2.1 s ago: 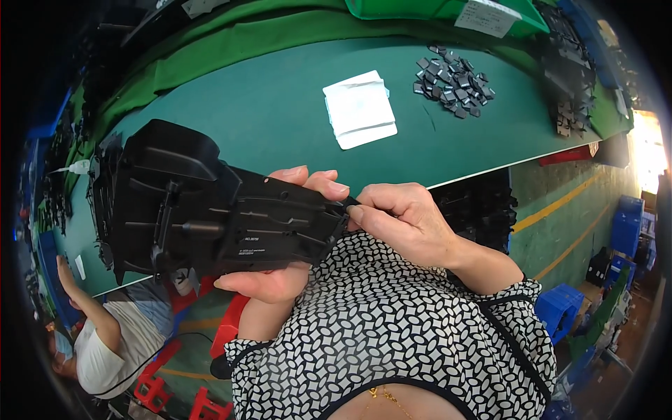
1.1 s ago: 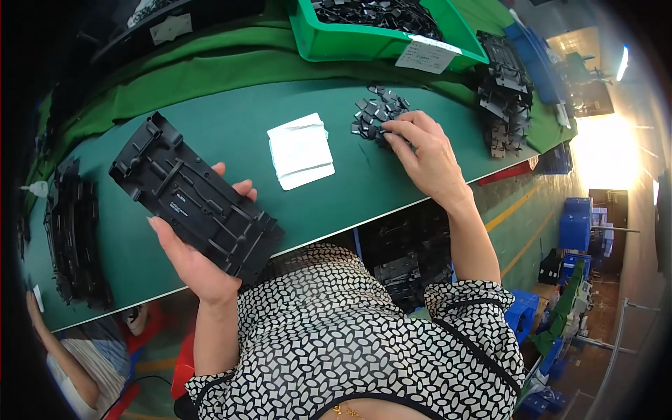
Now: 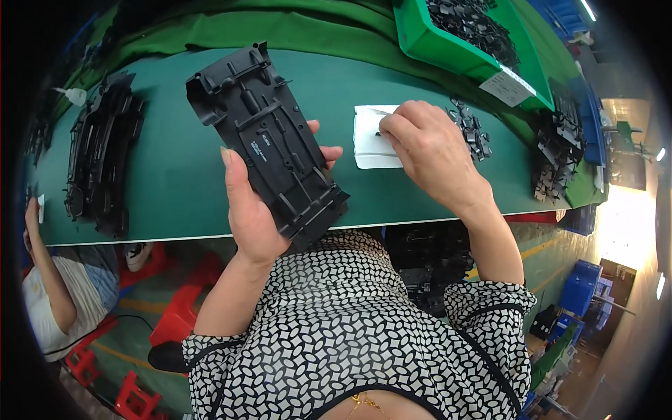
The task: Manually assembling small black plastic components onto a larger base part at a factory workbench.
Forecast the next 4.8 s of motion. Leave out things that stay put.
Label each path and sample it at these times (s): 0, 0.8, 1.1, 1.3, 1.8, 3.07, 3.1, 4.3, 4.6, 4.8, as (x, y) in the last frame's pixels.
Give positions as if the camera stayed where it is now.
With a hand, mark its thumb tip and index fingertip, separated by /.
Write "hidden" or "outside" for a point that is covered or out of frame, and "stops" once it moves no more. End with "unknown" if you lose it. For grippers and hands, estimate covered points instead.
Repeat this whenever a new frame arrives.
small black plastic tab: (379, 133) (378, 130) (376, 125) (379, 137) (384, 122) (379, 126) (378, 127) (379, 132) (392, 140) (382, 172)
right hand: (399, 138)/(396, 133) (398, 137)/(396, 132) (396, 134)/(394, 127) (401, 144)/(397, 136) (397, 123)/(400, 120) (394, 130)/(396, 129) (394, 130)/(395, 129) (399, 146)/(394, 141) (414, 159)/(406, 142) (400, 187)/(395, 177)

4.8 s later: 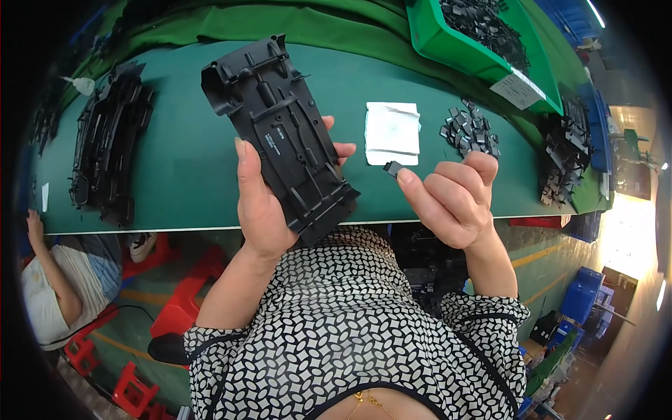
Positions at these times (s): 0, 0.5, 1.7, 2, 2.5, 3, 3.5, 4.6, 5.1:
black plastic chassis base: (280, 140) (284, 141) (268, 142) (269, 144) (269, 145) (267, 145) (264, 145) (288, 136) (282, 138)
small black plastic tab: (393, 169) (407, 161) (317, 231) (315, 230) (310, 230) (311, 230) (306, 228) hidden hidden
right hand: (410, 185)/(406, 175) (420, 158)/(423, 163) (345, 245)/(329, 236) (346, 248)/(325, 233) (341, 244)/(324, 232) (342, 246)/(324, 228) (336, 244)/(320, 226) (498, 142)/(498, 135) (481, 145)/(485, 138)

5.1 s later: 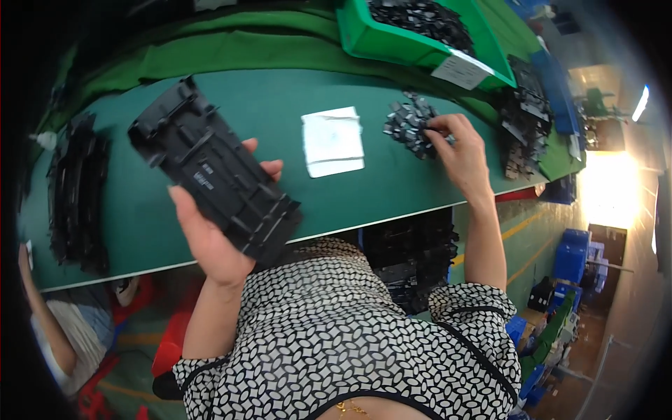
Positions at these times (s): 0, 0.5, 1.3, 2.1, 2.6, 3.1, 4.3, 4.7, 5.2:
black plastic chassis base: (215, 173) (231, 171) (463, 103) (520, 79) (518, 81) (526, 82) stops
left hand: (164, 193)/(226, 137) (168, 191)/(248, 139) (211, 187)/(272, 147) (211, 175)/(263, 147) (210, 183)/(260, 157) (191, 206)/(193, 184) (230, 199)/(221, 190) (244, 203)/(234, 194) (234, 234)/(238, 222)
right hand: (431, 133)/(434, 125) (409, 158)/(407, 147) (493, 137)/(480, 134) (531, 76)/(531, 83) (541, 68)/(542, 71) (378, 200)/(381, 193) (378, 195)/(376, 189) (389, 184)/(394, 185) (382, 181)/(396, 185)

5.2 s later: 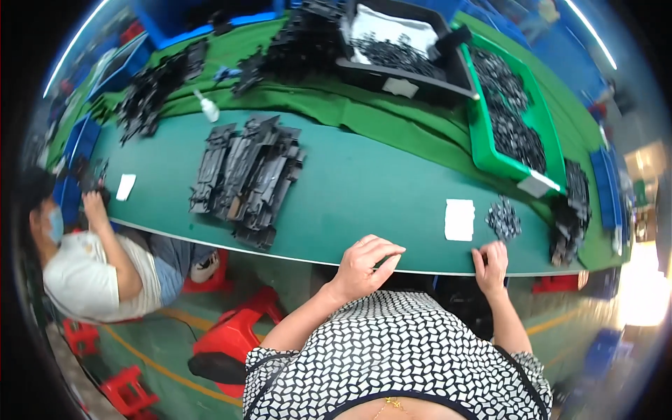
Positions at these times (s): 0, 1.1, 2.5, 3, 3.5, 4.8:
black plastic chassis base: (576, 189) (576, 189) (576, 189) (576, 189) (561, 176) (566, 181)
left hand: (394, 258)/(400, 251) (356, 226)/(365, 222) (368, 222)/(375, 218) (552, 157)/(546, 153) (564, 168)/(552, 153) (569, 167)/(558, 161)
right hand: (474, 252)/(483, 256) (468, 245)/(478, 250) (478, 246)/(482, 251) (601, 224)/(597, 224) (580, 200)/(576, 204) (592, 180)/(585, 183)

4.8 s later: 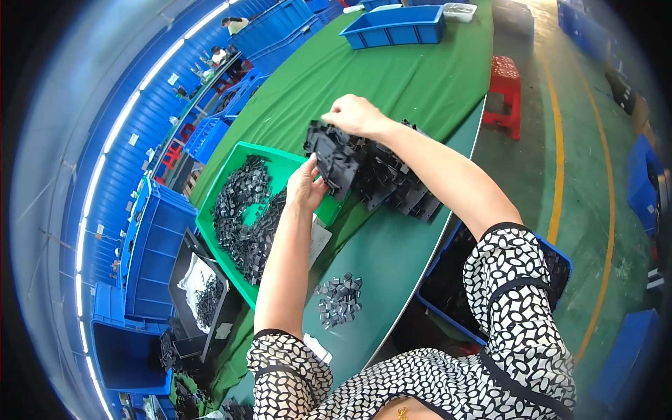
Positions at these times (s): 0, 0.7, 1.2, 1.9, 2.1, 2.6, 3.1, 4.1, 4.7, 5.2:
black plastic chassis base: (332, 157) (309, 151) (300, 180) (283, 228) (277, 231) (298, 227) (300, 235) (309, 266) (278, 258) (293, 268)
black plastic chassis base: hidden hidden hidden (352, 168) (352, 168) (361, 170) (338, 202) (333, 255) (316, 259) (316, 256)
black plastic chassis base: hidden hidden hidden hidden hidden hidden (365, 195) (365, 195) (365, 174) (327, 259)
left hand: (313, 153)/(314, 157) (295, 149)/(307, 147) (275, 173)/(296, 166) (254, 221)/(277, 213) (250, 229)/(275, 215) (269, 226)/(291, 214) (271, 230)/(295, 217) (269, 259)/(288, 237) (246, 264)/(268, 247) (261, 266)/(285, 240)
right hand: (324, 119)/(335, 123) (318, 137)/(316, 129) (308, 163)/(308, 158) (352, 153)/(354, 148) (358, 148)/(358, 140) (355, 159)/(365, 159) (366, 231)/(372, 229) (367, 289)/(366, 283) (364, 173)/(372, 151) (330, 253)/(325, 227)

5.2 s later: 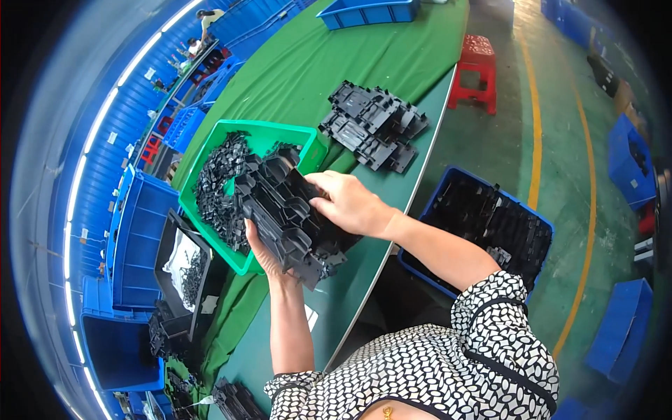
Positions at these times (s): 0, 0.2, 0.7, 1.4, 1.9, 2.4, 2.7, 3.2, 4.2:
black plastic chassis base: (277, 223) (284, 224) (246, 244) (227, 286) (238, 288) (241, 296) (259, 293) (275, 270) (288, 278)
black plastic chassis base: (299, 210) (304, 213) (281, 231) (266, 268) (276, 276) (278, 283) (292, 277) (315, 253) (312, 258)
black plastic chassis base: (310, 199) (316, 204) (295, 236) (276, 273) (288, 282) (289, 286) (304, 278) (326, 251) (314, 250)
black plastic chassis base: (357, 140) (357, 140) (357, 140) (358, 134) (354, 155) (375, 151) stops
stack of black chassis bases: (373, 110) (373, 110) (373, 110) (373, 110) (373, 110) (354, 99) (353, 91) (343, 102) (311, 123)
left hand: (245, 220)/(269, 196) (246, 227)/(268, 202) (219, 253)/(244, 222) (205, 295)/(227, 265) (210, 303)/(235, 271) (215, 294)/(246, 267) (227, 287)/(259, 262) (235, 269)/(279, 247) (248, 277)/(270, 255)
right hand: (312, 201)/(307, 177) (315, 201)/(308, 178) (357, 92)/(364, 89) (355, 115)/(358, 106) (353, 148)/(358, 131) (361, 96)/(368, 93) (364, 93)/(369, 90) (348, 105)/(360, 103) (340, 85)/(345, 91)

